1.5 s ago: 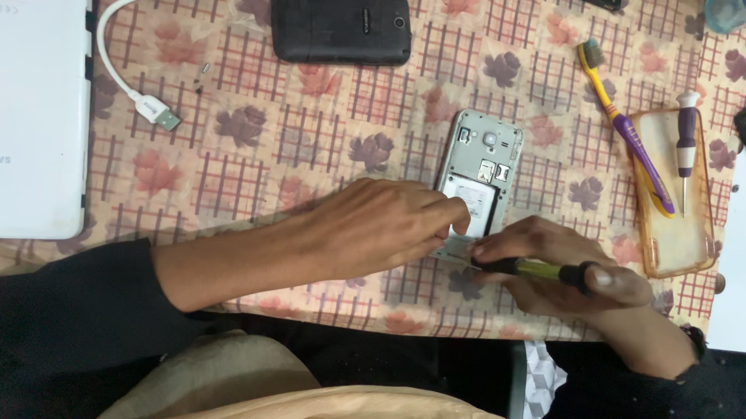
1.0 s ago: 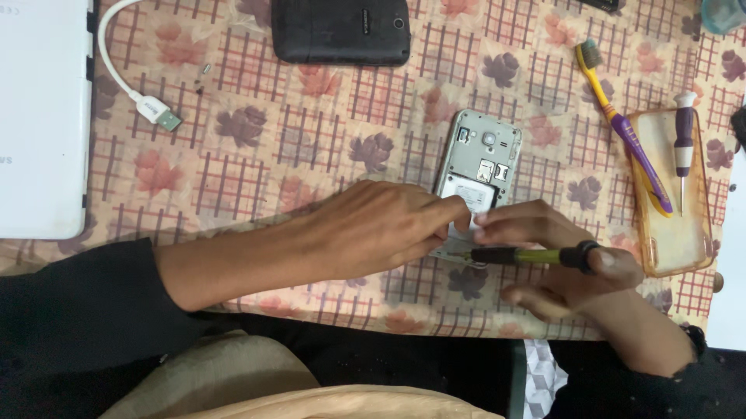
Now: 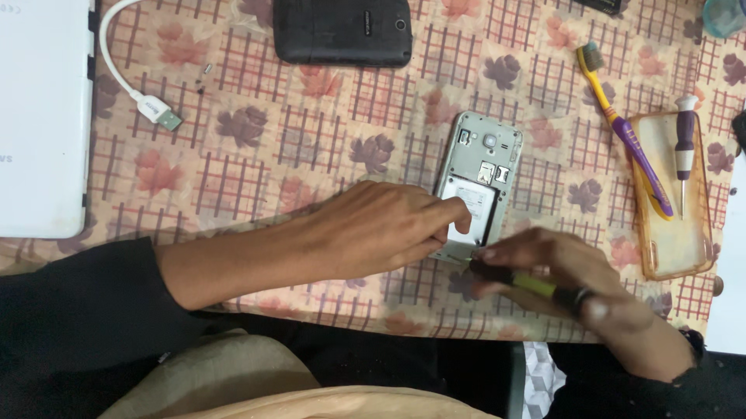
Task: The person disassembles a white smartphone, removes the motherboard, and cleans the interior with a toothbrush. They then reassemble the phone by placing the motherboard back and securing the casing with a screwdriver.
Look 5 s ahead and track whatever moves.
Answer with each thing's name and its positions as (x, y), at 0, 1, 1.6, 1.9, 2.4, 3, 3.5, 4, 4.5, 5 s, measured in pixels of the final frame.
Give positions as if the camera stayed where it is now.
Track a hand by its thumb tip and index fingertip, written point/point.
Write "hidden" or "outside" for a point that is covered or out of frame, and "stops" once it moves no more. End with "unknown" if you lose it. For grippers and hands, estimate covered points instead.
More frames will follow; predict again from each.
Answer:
green and black screwdriver: (527, 283) (566, 298) (560, 290) (558, 289) (550, 301) (548, 292) (544, 277) (546, 281) (537, 289) (541, 286)
left hand: (433, 238)/(454, 220) (445, 260)/(471, 233) (453, 239)/(468, 210) (454, 232)/(465, 208) (426, 221)/(432, 214) (359, 184)/(375, 207) (392, 197)/(407, 219) (413, 212)/(433, 215) (421, 212)/(448, 213) (420, 207)/(449, 215)
right hand: (584, 299)/(497, 265) (514, 305)/(517, 271) (573, 306)/(530, 273) (599, 301)/(533, 277) (602, 314)/(520, 287) (602, 302)/(521, 276) (532, 309)/(503, 261) (509, 294)/(533, 271) (522, 303)/(509, 272) (583, 313)/(509, 280)

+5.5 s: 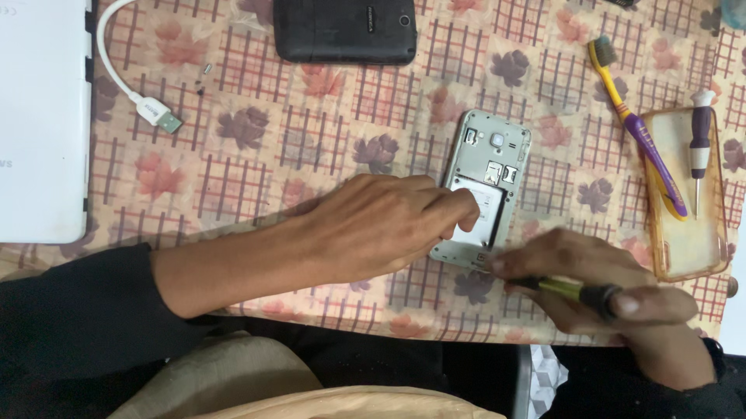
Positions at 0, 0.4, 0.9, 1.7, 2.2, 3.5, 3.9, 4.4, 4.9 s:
green and black screwdriver: (552, 285) (597, 329) (577, 339) (558, 332) (580, 321) (585, 342) (583, 348) stops
left hand: (440, 215)/(456, 213) (443, 240)/(461, 222) (448, 256)/(462, 234) (432, 243)/(482, 239) (449, 245)/(476, 216) (457, 284)/(463, 248) (451, 272)/(457, 257) stops
right hand: (604, 296)/(518, 274) (591, 336)/(553, 310) (695, 366)/(548, 322) (648, 381)/(532, 309) (621, 343)/(544, 294) (556, 344)/(562, 314) (560, 344)/(551, 322) (558, 342)/(559, 330) (734, 380)/(555, 337)

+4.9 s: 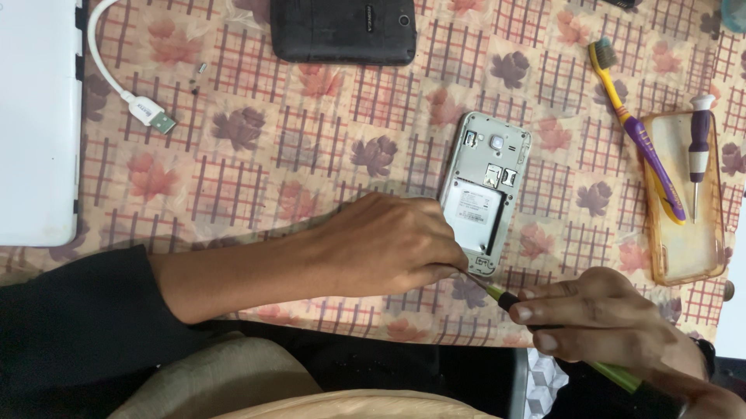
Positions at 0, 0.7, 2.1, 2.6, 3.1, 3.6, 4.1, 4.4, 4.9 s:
green and black screwdriver: (579, 355) (596, 323) (563, 286) (563, 296) (562, 300) (580, 302) (563, 317) (561, 319) (546, 320)
left hand: (449, 273)/(457, 262) (417, 217)/(411, 217) (338, 200)/(336, 226) (421, 223)/(440, 224) (433, 238)/(444, 229) (442, 240)/(455, 230) (443, 258)/(464, 234) (443, 259)/(467, 235) (447, 261)/(474, 242)
right hand: (731, 383)/(552, 339) (640, 336)/(568, 300) (525, 293)/(536, 275) (547, 318)/(582, 301) (522, 305)/(590, 292) (567, 313)/(553, 273) (659, 358)/(536, 301) (654, 369)/(534, 306) (633, 370)/(522, 306)

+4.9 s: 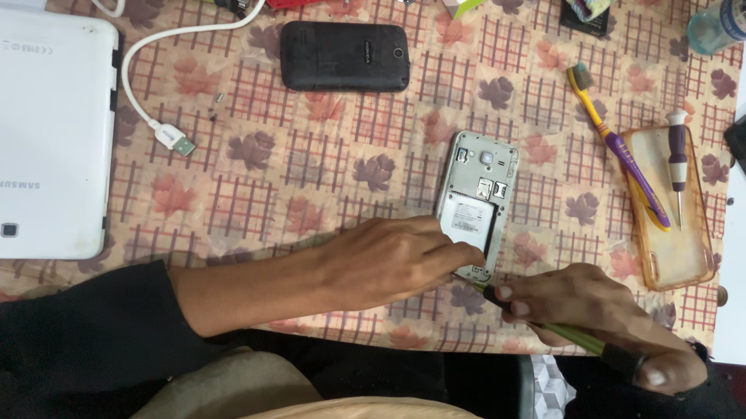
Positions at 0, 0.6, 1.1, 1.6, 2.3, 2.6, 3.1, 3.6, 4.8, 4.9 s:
green and black screwdriver: (548, 325) (520, 305) (493, 261) (486, 265) (487, 294) (488, 296) (481, 281) (493, 268) (547, 286) (569, 300)
left hand: (450, 271)/(474, 252) (439, 223)/(440, 208) (360, 219)/(390, 231) (389, 233)/(404, 240) (430, 231)/(439, 215) (420, 231)/(440, 212) (427, 227)/(432, 221) (423, 220)/(434, 213) (430, 228)/(445, 210) (438, 237)/(450, 213)
right hand: (632, 368)/(525, 314) (587, 323)/(502, 296) (527, 264)/(484, 256) (471, 291)/(481, 250) (509, 319)/(467, 282) (463, 309)/(491, 282) (481, 283)/(444, 254) (481, 296)/(507, 271) (500, 284)/(513, 255) (525, 293)/(534, 260)

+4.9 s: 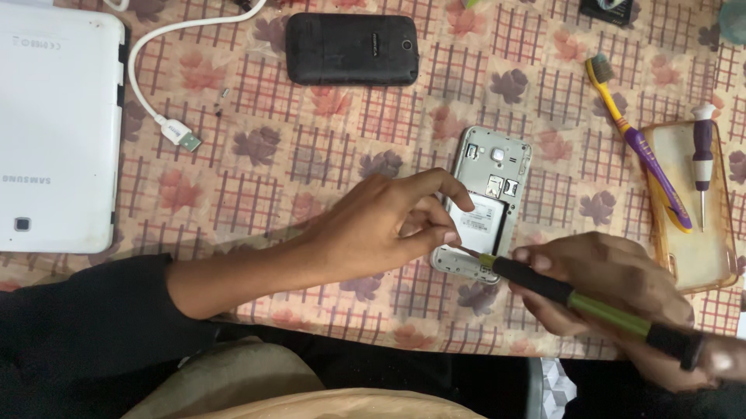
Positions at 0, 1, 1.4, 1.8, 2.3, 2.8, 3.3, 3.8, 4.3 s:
green and black screwdriver: (578, 301) (587, 326) (586, 325) (586, 318) (654, 203) (635, 191) (602, 226) (598, 211) (578, 223)
left hand: (443, 233)/(457, 209) (454, 241)/(464, 216) (455, 243)/(468, 217) (456, 239)/(471, 211) (440, 214)/(454, 173) (441, 222)/(460, 183) (440, 228)/(458, 186) (440, 229)/(459, 185) (439, 222)/(458, 182)
right hand: (533, 293)/(542, 259) (524, 291)/(557, 279) (524, 288)/(566, 278) (524, 307)/(559, 280) (616, 217)/(692, 194) (584, 207)/(709, 190) (568, 254)/(560, 205) (655, 231)/(628, 225) (540, 241)/(604, 204)

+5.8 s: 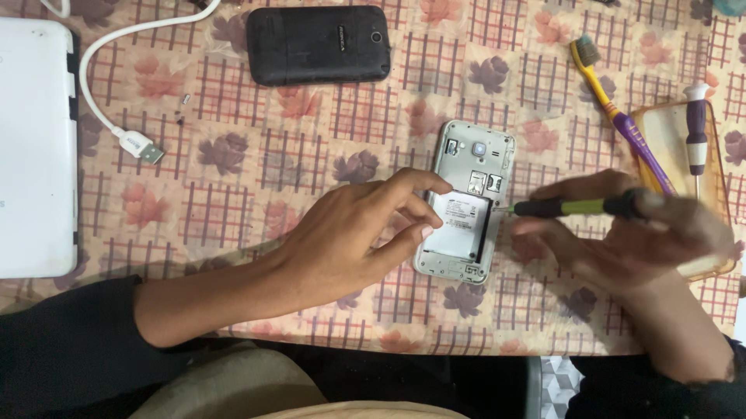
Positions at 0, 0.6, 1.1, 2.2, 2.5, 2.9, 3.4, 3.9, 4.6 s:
green and black screwdriver: (571, 207) (567, 204) (573, 183) hidden hidden hidden outside (595, 286) (546, 299)
left hand: (421, 229)/(441, 187) (405, 253)/(449, 257) (416, 248)/(441, 257) (419, 259)/(443, 258) (416, 257)/(446, 260) (418, 257)/(448, 257) (421, 257)/(444, 257) (414, 250)/(428, 256) (419, 252)/(429, 255)
right hand: (539, 224)/(645, 187) (521, 228)/(607, 182) (533, 209)/(590, 156) (611, 207)/(649, 164) (620, 207)/(647, 160) (630, 209)/(643, 162) outside (715, 294)/(546, 266) (610, 308)/(495, 277)

